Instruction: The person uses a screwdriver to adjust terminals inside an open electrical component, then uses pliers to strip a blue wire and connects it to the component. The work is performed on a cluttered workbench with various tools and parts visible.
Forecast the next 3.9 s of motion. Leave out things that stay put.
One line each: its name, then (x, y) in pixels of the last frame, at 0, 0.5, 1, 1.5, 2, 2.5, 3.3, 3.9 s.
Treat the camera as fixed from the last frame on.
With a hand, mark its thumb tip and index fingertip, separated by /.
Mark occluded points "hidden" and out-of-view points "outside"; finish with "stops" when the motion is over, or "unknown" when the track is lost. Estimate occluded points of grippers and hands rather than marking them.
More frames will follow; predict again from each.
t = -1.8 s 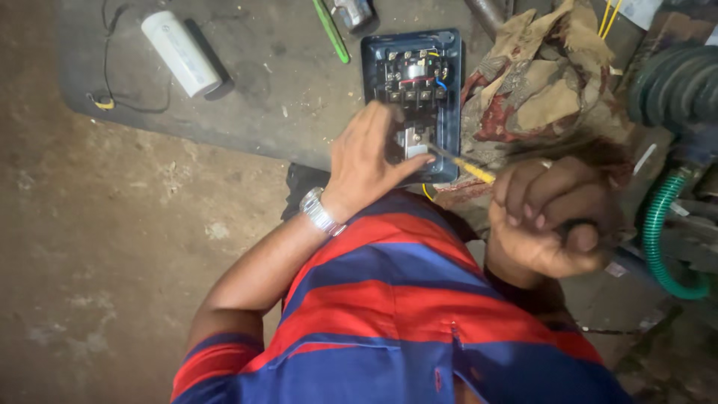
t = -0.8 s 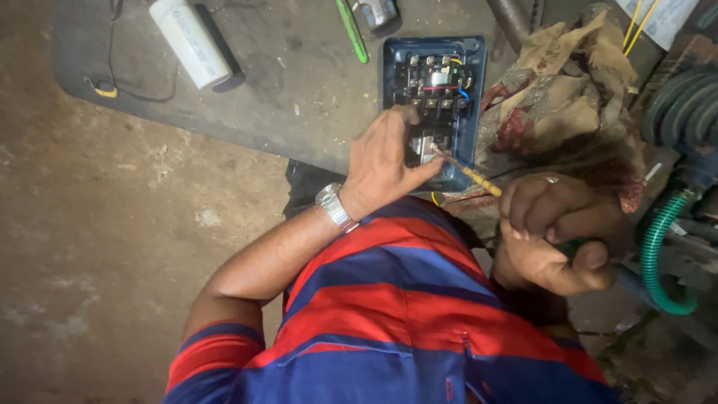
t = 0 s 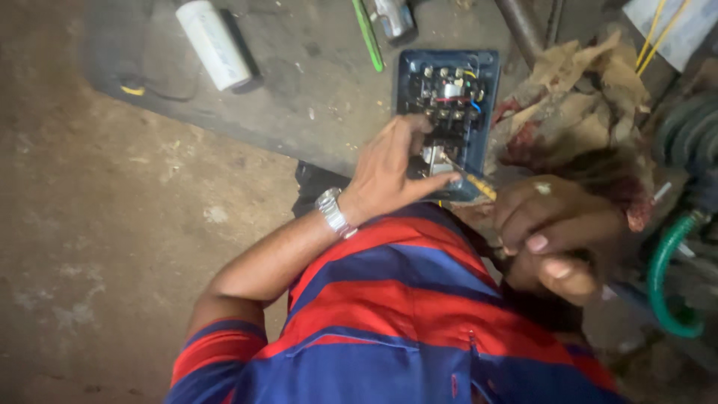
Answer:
green-handled screwdriver with yellow shaft sleeve: (495, 195) (487, 177) (481, 161) (481, 150) (526, 217) (494, 214) (476, 208) (494, 202)
left hand: (452, 177)/(426, 127) (621, 303)/(641, 221) (606, 259)/(619, 211) (595, 257)/(605, 215) (475, 251)/(523, 131) (468, 155)/(454, 63) stops
right hand: (551, 265)/(538, 242) (601, 250)/(624, 242) (592, 227)/(620, 228) (619, 218)/(610, 226) (603, 277)/(557, 257) (526, 289)/(512, 271) (491, 288)/(490, 268) (567, 277)/(531, 249)

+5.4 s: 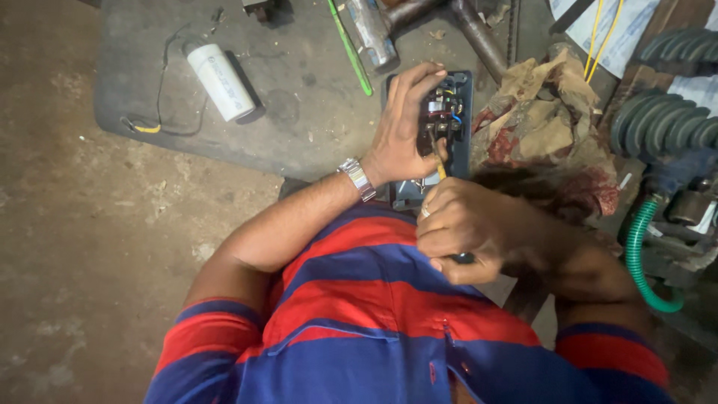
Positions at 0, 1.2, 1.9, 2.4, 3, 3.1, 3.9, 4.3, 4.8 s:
green-handled screwdriver with yellow shaft sleeve: (444, 180) (476, 189) (457, 199) (451, 185) (454, 180) (453, 185) (453, 160) (436, 148) (445, 140)
left hand: (457, 138)/(439, 70) (454, 137)/(436, 74) (450, 134)/(430, 76) (440, 133)/(420, 82) (435, 126)/(416, 82) (434, 128)/(416, 84) (426, 131)/(408, 100) (425, 127)/(406, 98) (424, 125)/(408, 97)
right hand: (442, 263)/(453, 248) (537, 224)/(520, 226) (494, 253)/(483, 227) (481, 249)/(461, 236) (518, 241)/(489, 227) (527, 243)/(501, 227) (529, 185)/(506, 166) (493, 161)/(474, 158) (529, 153)/(501, 150)

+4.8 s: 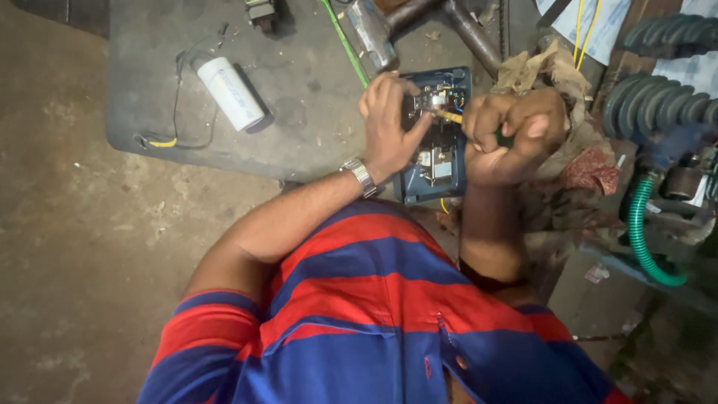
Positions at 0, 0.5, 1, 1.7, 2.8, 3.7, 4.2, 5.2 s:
green-handled screwdriver with yellow shaft sleeve: (463, 120) (469, 119) (465, 115) (487, 115) (477, 118) (477, 112) (488, 107) (480, 116)
left hand: (431, 116)/(415, 89) (432, 113)/(416, 89) (429, 115)/(415, 91) (448, 131)/(434, 91) (441, 123)/(418, 85) stops
right hand: (545, 122)/(516, 126) (533, 98)/(516, 103) (525, 91)/(500, 101) (584, 89)/(546, 105) (540, 104)/(525, 101) (541, 97)/(515, 111) (565, 77)/(530, 80) (517, 120)/(532, 85)

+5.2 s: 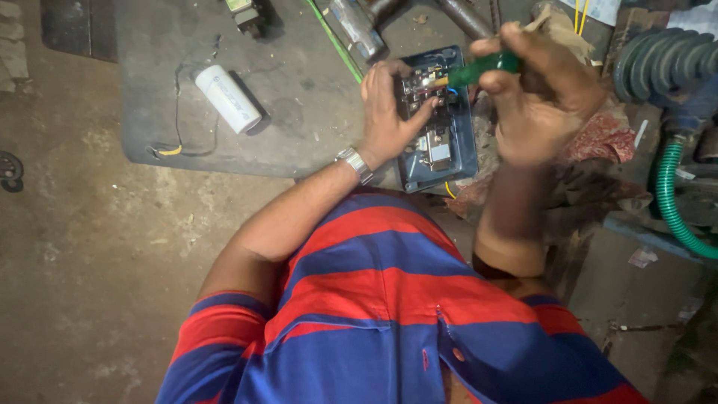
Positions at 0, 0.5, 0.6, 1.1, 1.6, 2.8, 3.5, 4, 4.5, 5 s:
green-handled screwdriver with yellow shaft sleeve: (452, 80) (475, 87) (476, 90) (489, 92) (470, 75) (484, 91) (493, 103) (501, 99) (498, 100) (511, 94)
left hand: (434, 99)/(406, 68) (436, 102)/(408, 71) (435, 103)/(409, 72) (440, 102)/(413, 74) (427, 96)/(409, 73) (406, 92)/(400, 72) (412, 94)/(401, 75) (414, 94)/(403, 74) (438, 120)/(412, 65) (435, 100)/(413, 68)
right hand: (489, 78)/(502, 39) (497, 94)/(523, 59) (499, 96)/(519, 72) (504, 110)/(521, 72) (509, 85)/(516, 50) (494, 99)/(548, 85) (491, 110)/(547, 105) (501, 103)/(556, 92) (500, 102)/(550, 98) (520, 90)/(579, 82)

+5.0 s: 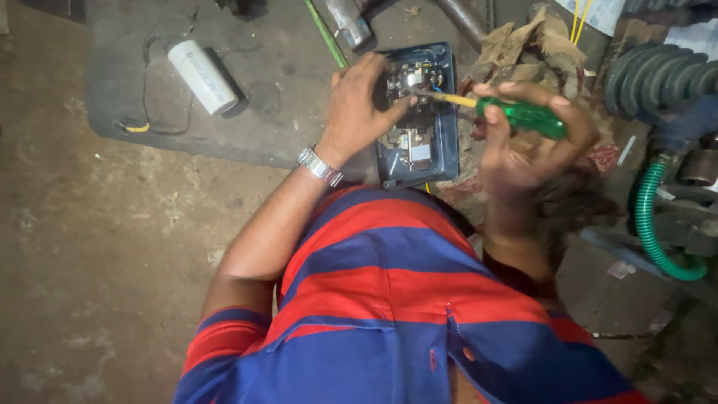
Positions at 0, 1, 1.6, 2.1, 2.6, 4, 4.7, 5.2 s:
green-handled screwdriver with yellow shaft sleeve: (479, 104) (445, 94) (430, 86) (428, 90) (422, 82) (415, 85) (405, 78) (416, 66)
left hand: (410, 101)/(390, 65) (414, 106)/(386, 67) (412, 106)/(386, 67) (413, 108)/(388, 70) (413, 108)/(388, 72) (411, 111)/(387, 64) (396, 119)/(378, 69) (385, 120)/(370, 67)
right hand: (490, 101)/(546, 99) (451, 100)/(473, 80) (461, 95)/(457, 71) (442, 102)/(453, 66) (452, 90)/(441, 56) (475, 101)/(485, 111) (462, 85)/(482, 106) (489, 38)/(468, 52)

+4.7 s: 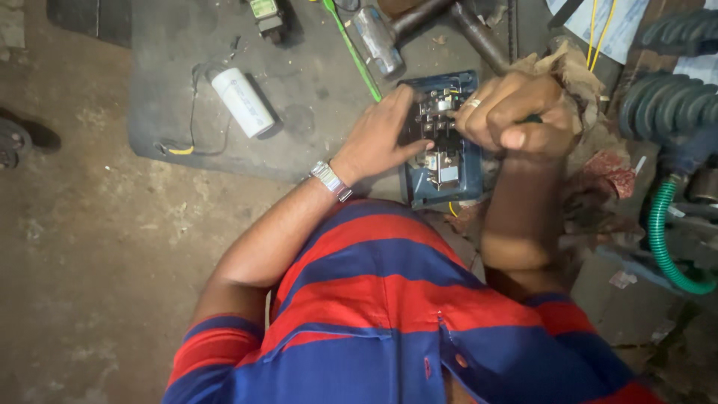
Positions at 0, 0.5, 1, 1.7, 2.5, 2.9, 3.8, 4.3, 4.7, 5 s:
green-handled screwdriver with yellow shaft sleeve: (461, 116) (473, 106) (468, 116) (463, 111) (438, 116) (459, 113) (509, 181) (530, 184) (525, 186) (506, 178)
left hand: (431, 144)/(415, 98) (420, 145)/(408, 97) (415, 145)/(404, 98) (415, 146)/(403, 99) (412, 148)/(403, 101) (413, 146)/(404, 98) (463, 146)/(457, 67) (468, 144)/(464, 74) (466, 145)/(460, 80) (463, 141)/(453, 85)
right hand: (521, 126)/(531, 141) (549, 88)/(520, 94) (572, 115)/(513, 113) (548, 93)/(503, 113) (501, 110)/(482, 116) (551, 96)/(502, 107) (564, 212)/(544, 215) (581, 230)/(553, 217) (560, 234)/(531, 217) (536, 217)/(509, 217)

